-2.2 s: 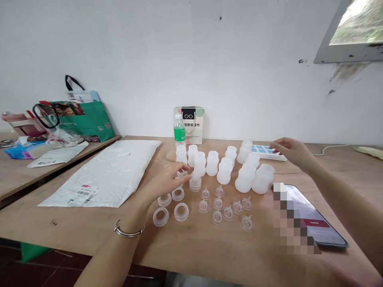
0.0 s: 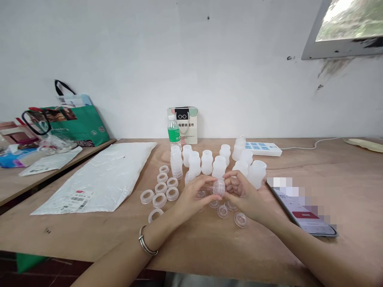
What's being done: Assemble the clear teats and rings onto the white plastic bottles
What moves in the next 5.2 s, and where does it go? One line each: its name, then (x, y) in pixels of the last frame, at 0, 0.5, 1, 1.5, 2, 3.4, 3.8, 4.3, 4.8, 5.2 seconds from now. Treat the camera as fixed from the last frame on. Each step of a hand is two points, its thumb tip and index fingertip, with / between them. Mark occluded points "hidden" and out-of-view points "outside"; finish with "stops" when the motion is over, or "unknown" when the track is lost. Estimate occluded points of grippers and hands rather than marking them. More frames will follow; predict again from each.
white plastic bottle: (219, 167) (219, 167) (219, 167) (219, 167) (219, 167) (220, 166) (209, 162) (213, 203) (204, 172) (209, 182)
translucent screw ring: (218, 187) (219, 187) (218, 188) (220, 195) (221, 195) (237, 178) (241, 179) (230, 184) (231, 188) (231, 190)
clear silicone teat: (220, 187) (218, 187) (215, 188) (218, 193) (220, 193) (235, 171) (241, 171) (235, 179) hidden hidden
left hand: (221, 198)/(219, 182) (217, 196)/(217, 186) (215, 189)/(213, 190) (216, 190)/(210, 195) (214, 193)/(208, 195) (223, 170)/(219, 160) (217, 168)/(207, 150) (229, 198)/(219, 186) (216, 183)/(197, 169) (221, 193)/(207, 172)
right hand: (219, 192)/(223, 180) (220, 191)/(223, 180) (216, 199)/(217, 183) (220, 204)/(220, 191) (220, 204)/(222, 192) (237, 180)/(233, 168) (242, 180)/(239, 171) (230, 185)/(225, 176) (228, 187)/(220, 178) (226, 181)/(227, 178)

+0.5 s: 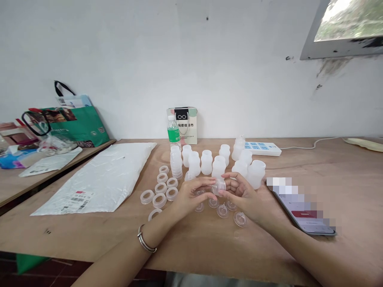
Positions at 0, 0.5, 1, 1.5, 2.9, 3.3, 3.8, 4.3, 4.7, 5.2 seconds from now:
white plastic bottle: (218, 167) (218, 167) (218, 167) (218, 167) (220, 166) (209, 162) (213, 202) (204, 172) (209, 182) (255, 163)
translucent screw ring: (219, 187) (218, 188) (219, 195) (221, 194) (236, 178) (240, 179) (230, 184) (230, 187) (230, 190) (231, 193)
clear silicone teat: (218, 187) (215, 188) (217, 193) (219, 193) (234, 170) (240, 171) (234, 178) hidden hidden hidden
left hand: (217, 196)/(217, 186) (215, 189)/(213, 189) (215, 190)/(210, 195) (214, 193)/(208, 195) (223, 170)/(219, 160) (216, 168)/(207, 150) (229, 198)/(219, 186) (215, 182)/(197, 169) (221, 193)/(207, 172) (219, 166)/(221, 158)
right hand: (220, 191)/(222, 180) (216, 199)/(217, 183) (219, 204)/(220, 191) (220, 204)/(222, 192) (237, 180)/(233, 168) (241, 180)/(239, 171) (229, 185)/(225, 176) (228, 187)/(219, 177) (225, 181)/(227, 178) (248, 169)/(253, 161)

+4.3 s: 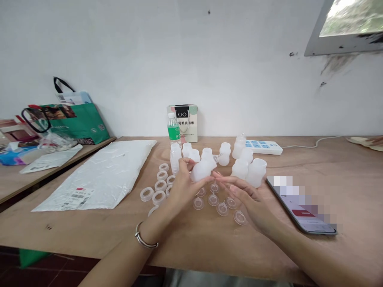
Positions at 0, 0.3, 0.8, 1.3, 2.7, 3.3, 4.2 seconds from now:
white plastic bottle: (203, 170) (209, 180) (255, 160) (250, 164) (228, 186) (228, 189) (229, 184)
translucent screw ring: (230, 185) (230, 188) (230, 191) hidden (207, 174) (206, 175) (210, 172)
left hand: (215, 180)/(196, 167) (220, 190)/(207, 170) (219, 164)/(221, 156) (230, 196)/(238, 191) (211, 177)/(208, 172) (212, 180)/(208, 172) (205, 177)/(201, 149)
right hand: (228, 185)/(219, 175) (225, 179)/(227, 176) (248, 167)/(253, 159) (248, 170)/(247, 160) (228, 193)/(222, 175) stops

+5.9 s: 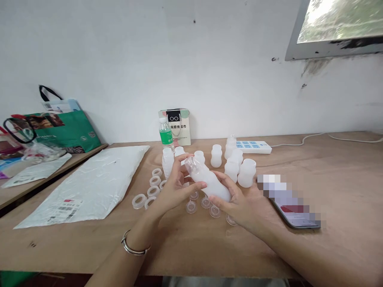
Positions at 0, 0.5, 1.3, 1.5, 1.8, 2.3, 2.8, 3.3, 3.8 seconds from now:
white plastic bottle: (213, 186) (215, 162) (210, 163) stops
translucent screw ring: (199, 171) (205, 165) (213, 156) stops
clear silicone teat: (193, 166) (201, 160) (213, 150) stops
clear dome bottle cap: (193, 165) (201, 159) (213, 149) stops
translucent screw ring: hidden hidden (165, 196) (166, 196) (167, 183) (202, 166) (207, 177) (209, 179) (211, 182)
clear silicone teat: (231, 218) (231, 218) (231, 218) (229, 214) (225, 209) (210, 172) (208, 177) (207, 180) (207, 182)
left hand: (205, 184)/(194, 159) (217, 163)/(214, 148) (168, 197)/(167, 190) (169, 199)/(167, 195) (177, 185)/(175, 174) (204, 167)/(204, 159) (210, 184)/(208, 174) (208, 185)/(211, 182) (204, 183)/(211, 179)
right hand: (208, 197)/(209, 174) (268, 155)/(275, 147) (232, 187)/(248, 188) unknown

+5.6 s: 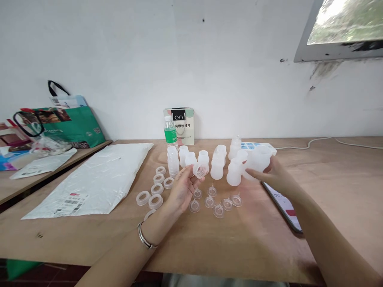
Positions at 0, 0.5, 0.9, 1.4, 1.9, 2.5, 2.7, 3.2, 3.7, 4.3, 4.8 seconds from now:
white plastic bottle: hidden (222, 180) (222, 186) (218, 188) (220, 185) (220, 191) (226, 201) (225, 194) (225, 194) (226, 200) (223, 202)
translucent screw ring: (200, 170) (204, 173) (206, 174) (204, 176) (206, 174) (205, 181) (216, 189) (214, 189) (215, 188) (218, 185) (219, 182)
clear silicone teat: (199, 170) (200, 170) (201, 171) (200, 173) (202, 172) (201, 178) (214, 188) (212, 188) (212, 186) (215, 177) (219, 176)
left hand: (194, 165)/(196, 167) (201, 170)/(199, 171) (209, 180)/(199, 173) (209, 177)/(203, 170) (210, 177)/(206, 169) (208, 181)/(212, 173) (217, 193)/(220, 182) (218, 191)/(217, 187) (222, 197)/(218, 179) (211, 190)/(213, 167) (206, 182)/(207, 165)

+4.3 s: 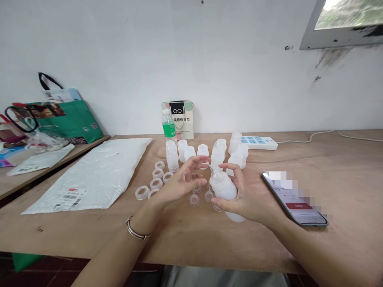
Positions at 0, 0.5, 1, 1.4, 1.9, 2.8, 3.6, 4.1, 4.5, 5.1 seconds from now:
white plastic bottle: (226, 194) (223, 196) (244, 172) (232, 185) (222, 190) (233, 186) (254, 166) stops
translucent screw ring: (218, 179) (219, 176) (254, 151) (229, 164) (207, 176) (223, 165) (259, 153) stops
clear silicone teat: (215, 171) (219, 170) (257, 141) (228, 156) (201, 169) (220, 158) (261, 147) stops
clear dome bottle cap: hidden hidden (186, 177) (186, 175) (200, 168) (220, 157) (261, 146) stops
translucent screw ring: (153, 195) (153, 195) (153, 195) (153, 195) (153, 195) (153, 195) (153, 195) (153, 197) (154, 198) (195, 161)
clear silicone teat: (217, 206) (217, 206) (217, 206) (217, 206) (217, 206) (217, 206) (217, 206) (217, 206) (218, 204) (217, 182)
left hand: (210, 184)/(212, 161) (206, 177)/(206, 159) (175, 166)/(176, 162) (189, 175)/(188, 169) (202, 172)/(203, 162) (191, 163)/(201, 153) (186, 157)/(189, 157) (185, 173)/(188, 173) (164, 196)/(157, 188) (197, 166)/(194, 156)
right hand: (212, 200)/(219, 170) (213, 201)/(218, 171) (240, 175)/(235, 159) (226, 188)/(219, 171) (217, 201)/(210, 181) (226, 186)/(224, 169) (254, 165)/(271, 151) (214, 186)/(215, 187) (218, 211)/(215, 203) (214, 188)/(219, 184)

